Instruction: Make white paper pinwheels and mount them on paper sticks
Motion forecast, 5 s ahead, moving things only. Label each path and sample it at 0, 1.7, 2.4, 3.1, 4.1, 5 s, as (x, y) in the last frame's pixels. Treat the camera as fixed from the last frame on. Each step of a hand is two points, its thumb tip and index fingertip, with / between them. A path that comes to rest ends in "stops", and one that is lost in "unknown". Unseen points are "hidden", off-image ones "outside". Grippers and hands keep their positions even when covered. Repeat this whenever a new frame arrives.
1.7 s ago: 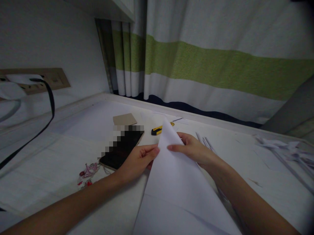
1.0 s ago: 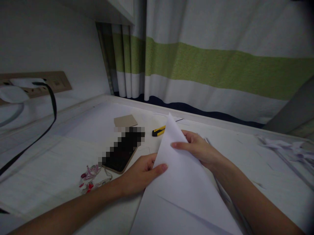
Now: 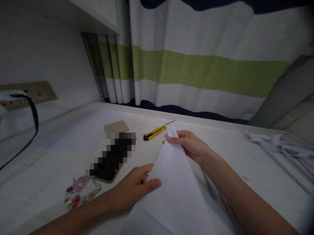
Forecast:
white paper sheet: (174, 199) (260, 156) (249, 161) (260, 161) (249, 163) (215, 160)
right hand: (166, 139)/(165, 139) (254, 94)/(246, 96) (244, 96)/(236, 101) (253, 96)/(241, 104) (242, 95)/(239, 103) (214, 113)/(215, 123)

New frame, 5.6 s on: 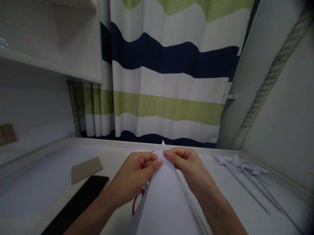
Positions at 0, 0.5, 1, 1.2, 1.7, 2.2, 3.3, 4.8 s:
white paper sheet: (164, 206) (171, 209) (164, 206) (162, 206) (161, 203) (158, 202) (146, 199) (132, 191)
left hand: (164, 161)/(164, 172) (170, 165)/(170, 180) (161, 157)/(161, 169) (161, 156)/(162, 165) (157, 154)/(161, 157) (151, 148)/(155, 152) (133, 134)/(138, 136) (95, 126)/(96, 124)
right hand: (165, 152)/(163, 159) (168, 147)/(164, 156) (165, 151)/(164, 158) (165, 151)/(163, 158) (162, 154)/(166, 165) (159, 156)/(164, 173) (156, 164)/(168, 186) (168, 171)/(178, 188)

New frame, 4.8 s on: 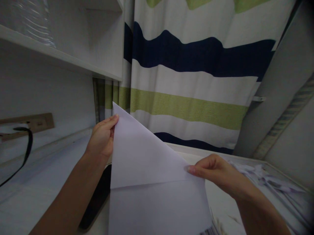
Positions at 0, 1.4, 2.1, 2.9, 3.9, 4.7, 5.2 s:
white paper sheet: (152, 183) (171, 173) (182, 211) (187, 225) (105, 168) (152, 184) (154, 180)
red-handled scissors: (152, 196) (152, 196) hidden hidden (156, 193) (209, 208) (238, 192)
left hand: (119, 119)/(121, 117) (117, 115)/(121, 115) (163, 168)/(158, 176) (176, 184)/(165, 191) (67, 179)/(70, 184) (122, 194)/(123, 199) unknown
right hand: (187, 170)/(197, 188) (206, 158)/(205, 164) (198, 165)/(199, 172) (194, 181)/(194, 187) (154, 198)/(159, 195) (185, 201)/(189, 207) (209, 174)/(210, 177)

